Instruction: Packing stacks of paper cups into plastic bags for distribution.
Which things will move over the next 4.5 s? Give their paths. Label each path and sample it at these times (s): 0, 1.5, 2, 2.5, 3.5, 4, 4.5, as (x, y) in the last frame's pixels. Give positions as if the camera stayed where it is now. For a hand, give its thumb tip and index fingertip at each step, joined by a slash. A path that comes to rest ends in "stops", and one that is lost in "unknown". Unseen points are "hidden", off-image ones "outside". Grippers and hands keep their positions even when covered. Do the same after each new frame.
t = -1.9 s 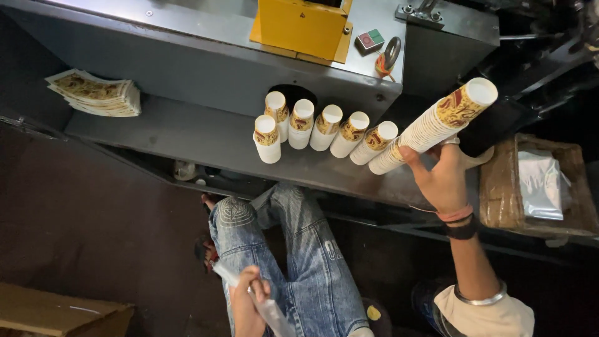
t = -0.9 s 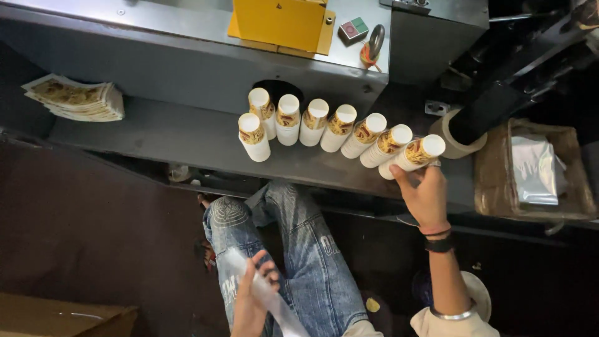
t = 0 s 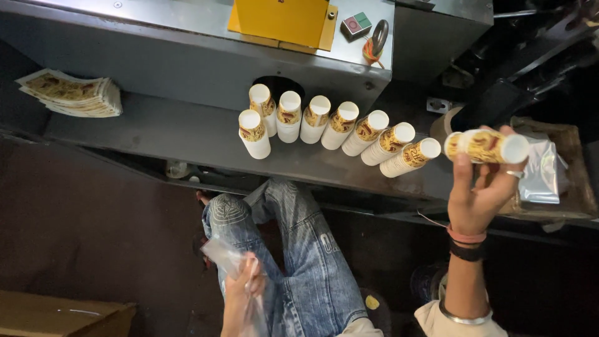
stack of printed paper cups: (410, 158) (410, 158) (410, 158) (410, 158) (291, 299) hidden hidden
short stack of printed paper cups: (487, 147) (424, 143) stops
bundle of clear plastic bags: (241, 279) (272, 258) (286, 252) (341, 225) (268, 271) stops
clear plastic bag: hidden (290, 292) (252, 294) (387, 232) (293, 292) hidden hidden
left hand: (252, 261)/(256, 258) (289, 256)/(295, 252) (301, 259)/(303, 254) (376, 228)/(376, 228) (284, 288)/(284, 280) unknown
right hand: (455, 158)/(492, 134) (314, 238)/(299, 237) (319, 266)/(319, 279) (410, 211)/(406, 211) (298, 280)/(295, 292) (279, 283)/(270, 270) (257, 297)/(256, 285)

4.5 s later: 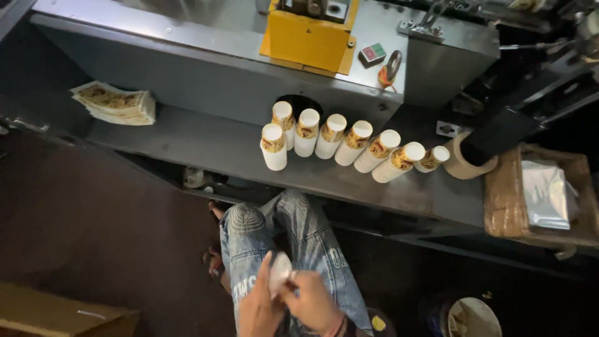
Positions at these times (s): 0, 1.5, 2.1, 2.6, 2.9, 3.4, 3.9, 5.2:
stack of printed paper cups: (398, 163) (398, 163) (398, 163) (309, 294) (307, 318) (256, 316) hidden hidden
bundle of clear plastic bags: (279, 276) (305, 272) (377, 181) (326, 229) (292, 280) (214, 299) (235, 298) (288, 284)
clear plastic bag: hidden (292, 308) (420, 167) (312, 291) (308, 315) (256, 316) hidden hidden
left hand: (272, 292)/(264, 256) (317, 286)/(322, 286) (402, 169)/(400, 167) (347, 245)/(347, 251) (309, 299)/(309, 286) (266, 325)/(257, 302) (265, 324)/(247, 292) (303, 278)/(302, 274)
right hand: (272, 294)/(271, 284) (322, 291)/(322, 300) (420, 149)/(425, 138) (354, 255)/(340, 265) (311, 297)/(307, 309) (294, 289)/(286, 272) (270, 307)/(266, 280) (307, 266)/(305, 269)

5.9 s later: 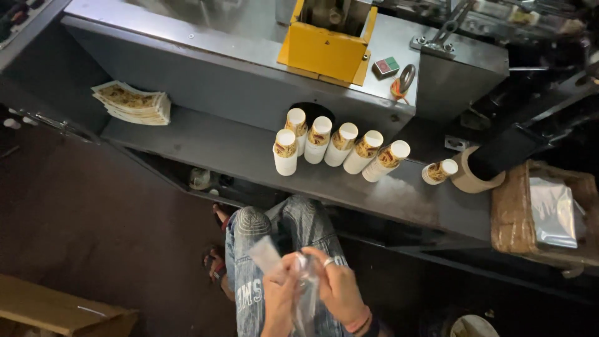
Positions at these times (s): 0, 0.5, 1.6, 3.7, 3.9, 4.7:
bundle of clear plastic bags: (271, 265) (288, 266) hidden hidden hidden (255, 275)
clear plastic bag: (305, 290) (314, 271) (326, 301) hidden hidden hidden
left hand: (298, 266)/(302, 261) (316, 271)/(314, 266) (328, 296)/(334, 287) unknown
right hand: (318, 265)/(308, 250) (330, 257)/(322, 243) (327, 313)/(315, 301) (292, 281)/(285, 273) (279, 292)/(276, 279) (318, 273)/(306, 271)

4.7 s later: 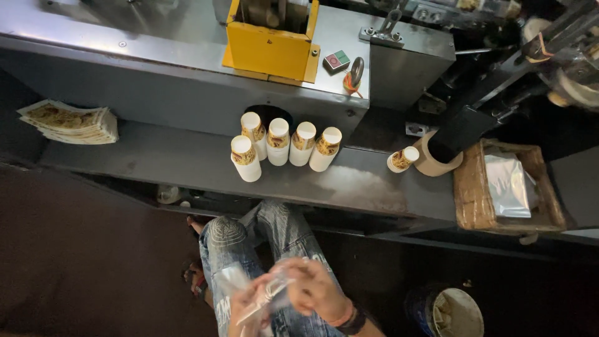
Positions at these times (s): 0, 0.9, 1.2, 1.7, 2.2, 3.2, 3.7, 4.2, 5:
stack of printed paper cups: (245, 159) (245, 159) (245, 159) (244, 185) (263, 179) (276, 332) (268, 326) hidden hidden
bundle of clear plastic bags: (236, 286) (218, 239) (210, 219) (226, 229) (249, 221) (250, 291) (248, 309) (252, 300) (259, 284)
clear plastic bag: (265, 298) (292, 330) (249, 202) (244, 186) (263, 182) (276, 327) (268, 324) hidden hidden
left hand: (262, 285)/(272, 284) outside/(288, 326) (237, 200)/(239, 195) (229, 186)/(236, 186) (242, 186)/(243, 178) (277, 288)/(272, 271) (266, 308)/(272, 295) unknown
right hand: (294, 276)/(283, 275) (295, 334)/(288, 330) (264, 183)/(262, 179) (259, 171)/(259, 171) (277, 184)/(272, 175) (281, 325)/(280, 330) (257, 302)/(252, 294) (265, 280)/(259, 272) (310, 260)/(299, 267)

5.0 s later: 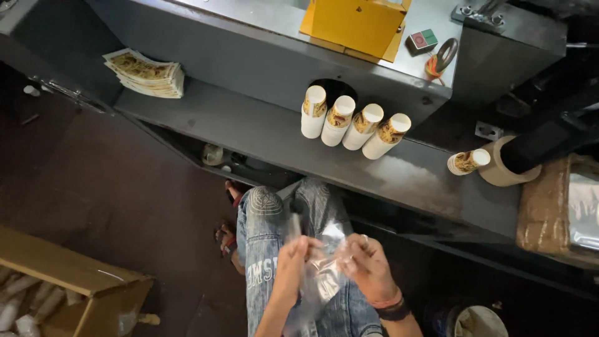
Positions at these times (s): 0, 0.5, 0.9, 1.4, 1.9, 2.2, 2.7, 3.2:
stack of printed paper cups: (386, 137) (386, 137) (386, 137) (386, 137) (303, 282) (312, 300) (245, 297) hidden
bundle of clear plastic bags: (295, 257) (302, 248) (329, 213) (363, 171) (316, 219) (296, 276) (205, 289) (261, 268)
clear plastic bag: (327, 267) (315, 278) (329, 292) (405, 147) (306, 280) (313, 297) (245, 297) hidden
left hand: (309, 242)/(322, 254) (324, 253)/(330, 258) (338, 290)/(333, 288) (382, 146)/(385, 139) (339, 242)/(339, 239) (310, 286)/(313, 283) (264, 316)/(273, 301) (262, 271)/(246, 247)
right hand: (353, 246)/(340, 251) (347, 239)/(337, 247) (333, 306)/(321, 297) (421, 115)/(423, 108) (341, 271)/(336, 264) (323, 281)/(314, 289) (306, 281)/(297, 263) (285, 280)/(281, 266)

